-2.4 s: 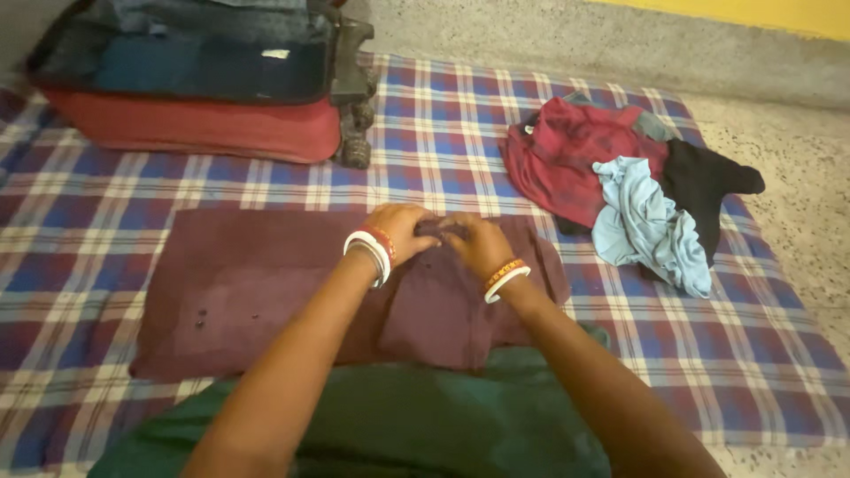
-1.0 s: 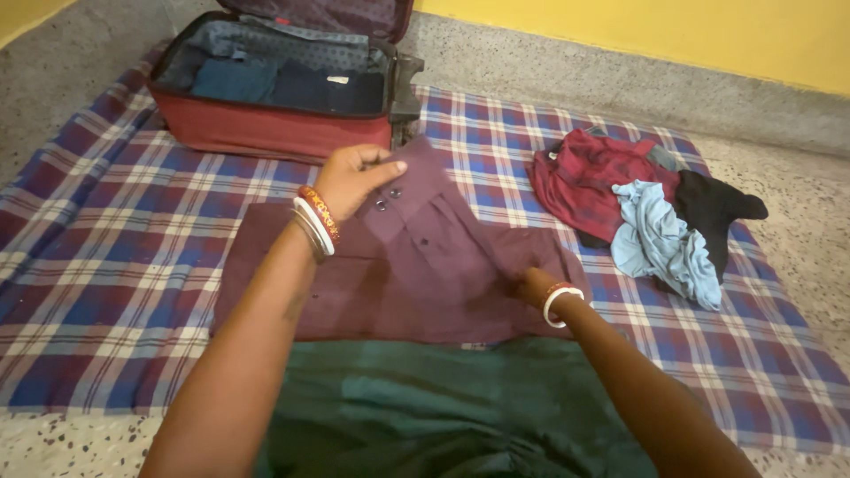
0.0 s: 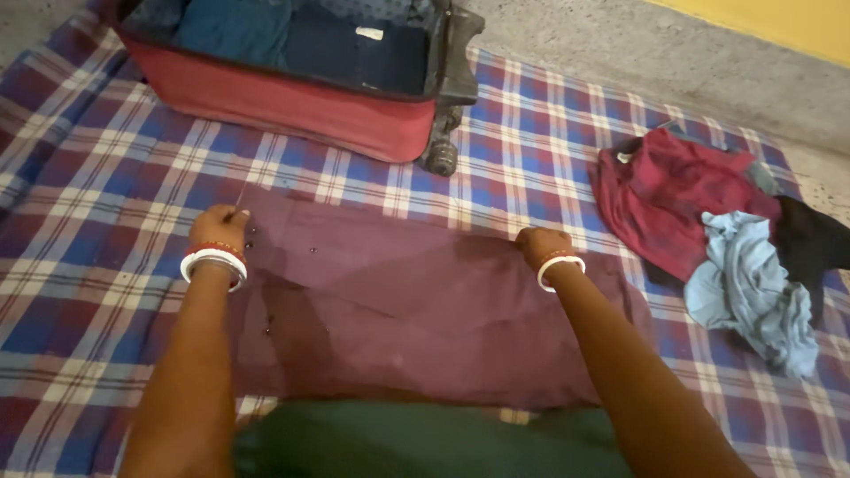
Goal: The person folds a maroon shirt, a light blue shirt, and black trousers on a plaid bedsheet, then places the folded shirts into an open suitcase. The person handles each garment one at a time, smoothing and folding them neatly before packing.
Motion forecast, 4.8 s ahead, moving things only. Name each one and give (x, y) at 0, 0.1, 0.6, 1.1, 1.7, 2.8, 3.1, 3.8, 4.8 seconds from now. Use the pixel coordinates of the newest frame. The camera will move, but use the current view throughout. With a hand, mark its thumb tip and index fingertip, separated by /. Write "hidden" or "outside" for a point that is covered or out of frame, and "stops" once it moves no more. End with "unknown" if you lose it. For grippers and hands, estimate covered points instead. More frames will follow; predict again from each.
maroon button-up shirt: (432, 312) (434, 310) (431, 309) (418, 312) (446, 300) (479, 322) (498, 321) (511, 313) (510, 317)
left hand: (245, 213)/(235, 211) (245, 219)/(234, 213) (349, 274)/(326, 240) (276, 279)/(238, 257) (271, 277)/(268, 262) (343, 264)/(344, 246) (417, 312)/(406, 281) (419, 325)/(413, 289) (422, 327)/(413, 289)
right hand: (525, 242)/(521, 243) (524, 243)/(515, 237) (528, 281)/(557, 263) (463, 267)/(477, 247) (272, 256)/(297, 246) (429, 253)/(428, 237) (494, 283)/(503, 265) (457, 284)/(457, 272) (482, 312)/(480, 296)

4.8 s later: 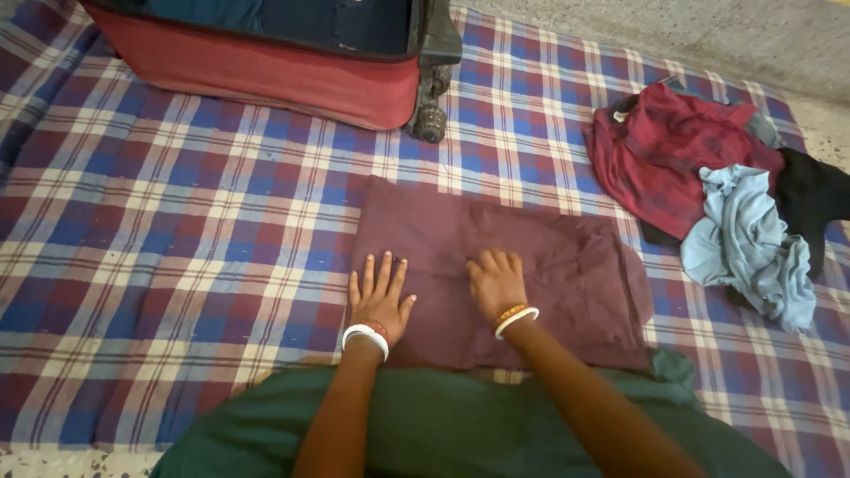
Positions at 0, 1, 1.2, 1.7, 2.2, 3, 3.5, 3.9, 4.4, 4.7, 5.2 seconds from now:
maroon button-up shirt: (502, 281) (509, 282) (508, 279) (507, 283) (541, 282) (547, 279) (555, 277) (553, 277) (546, 263) (553, 273) (528, 277)
left hand: (414, 297)/(402, 259) (398, 227)/(372, 196) (391, 228)/(363, 200) (363, 272)/(339, 256) (456, 223)/(437, 208) (519, 275)/(507, 243) (538, 295)/(526, 256) (546, 296)/(528, 258) (607, 252)/(581, 233) (606, 221)/(566, 193) (551, 204)/(560, 184)
right hand: (474, 279)/(471, 262) (443, 265)/(460, 232) (441, 266)/(460, 233) (445, 268)/(456, 236) (479, 231)/(466, 226) (579, 277)/(585, 270) (607, 283)/(616, 271) (604, 280)/(621, 281) (594, 256)/(600, 245) (587, 233)/(574, 223) (596, 225)/(618, 177)

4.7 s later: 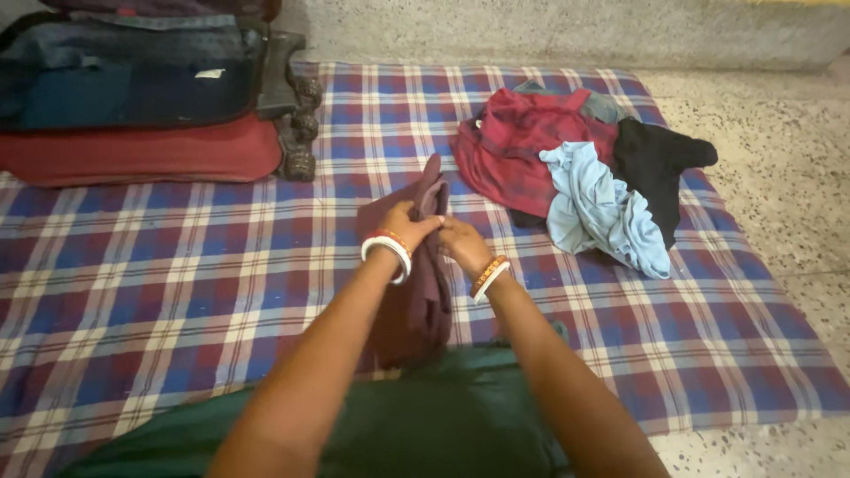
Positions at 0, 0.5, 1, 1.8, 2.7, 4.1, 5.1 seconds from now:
maroon button-up shirt: (414, 276) (363, 284) (324, 332) (307, 314) (317, 314) (316, 298) (319, 299)
left hand: (440, 219)/(411, 201) (364, 214)/(376, 195) (315, 255)/(340, 241) (216, 317)/(216, 323) (220, 288)/(220, 304) (228, 319)/(230, 327) (230, 353)/(234, 356)
right hand: (437, 233)/(427, 226) (410, 224)/(408, 179) (382, 282)/(389, 264) (389, 290)/(401, 280) (379, 271)/(394, 273) (399, 303)/(412, 302) (417, 318)/(423, 325)

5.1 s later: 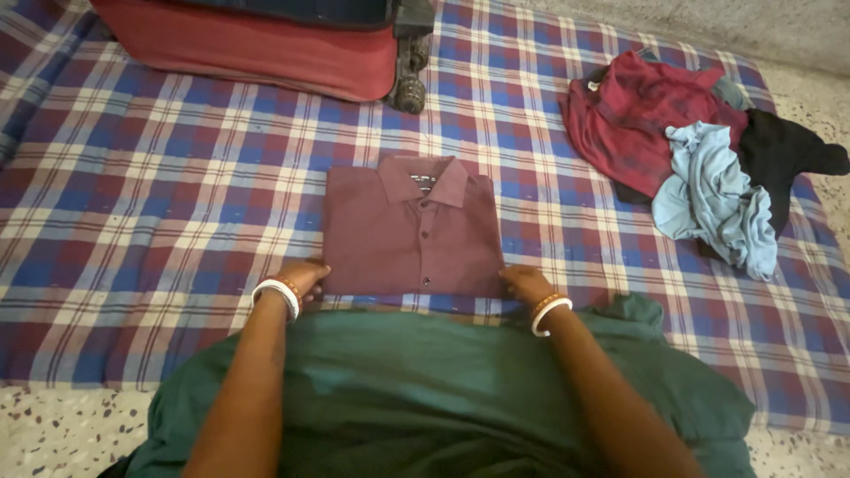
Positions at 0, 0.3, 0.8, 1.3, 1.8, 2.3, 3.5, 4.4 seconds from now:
maroon button-up shirt: (413, 232) (416, 232) (414, 233) (409, 237) (407, 234) (411, 226) (423, 232) (380, 137)
left hand: (328, 266)/(325, 270) (332, 272)/(324, 269) (322, 250)/(321, 253) (327, 232)/(317, 242) (317, 228)/(309, 229) (389, 240)/(365, 211) (349, 215)/(336, 196) (288, 137)/(288, 96)
right hand: (502, 269)/(503, 278) (516, 276)/(500, 268) (510, 254)/(512, 253) (504, 239)/(505, 244) (498, 229)/(503, 232) (454, 227)/(478, 203) (494, 233)/(498, 211) (463, 155)/(457, 113)

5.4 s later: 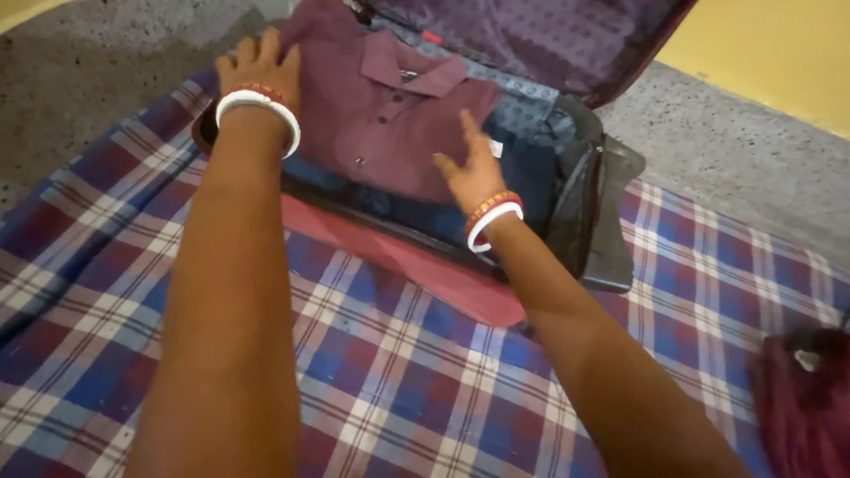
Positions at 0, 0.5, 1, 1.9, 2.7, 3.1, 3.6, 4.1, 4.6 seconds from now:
maroon button-up shirt: (379, 119) (351, 129) (376, 78) stops
left hand: (287, 97)/(290, 46) (351, 173)/(329, 125) (524, 266)/(513, 192) outside outside outside outside outside outside
right hand: (434, 154)/(463, 107) (441, 205)/(460, 173) (581, 288)/(606, 226) outside outside outside outside outside outside

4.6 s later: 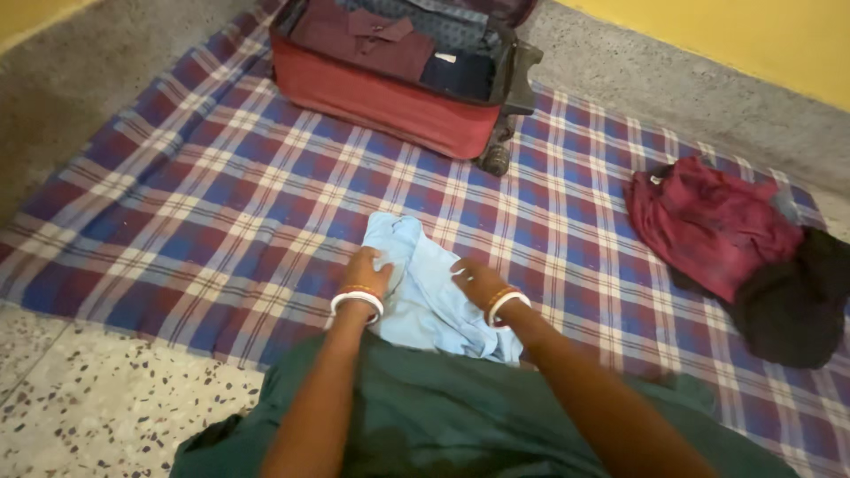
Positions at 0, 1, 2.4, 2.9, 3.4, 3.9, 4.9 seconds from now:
light blue shirt: (428, 295) (458, 297) (540, 266) (588, 125) (494, 155) (400, 66) (360, 218)
left hand: (392, 265)/(377, 252) (450, 245)/(470, 211) (461, 189)/(466, 171) outside outside outside (512, 232)/(501, 241)
right hand: (454, 279)/(455, 272) (524, 245)/(510, 242) (667, 274)/(664, 244) (841, 48)/(836, 21) (731, 45)/(726, 26) outside (534, 212)/(529, 208)

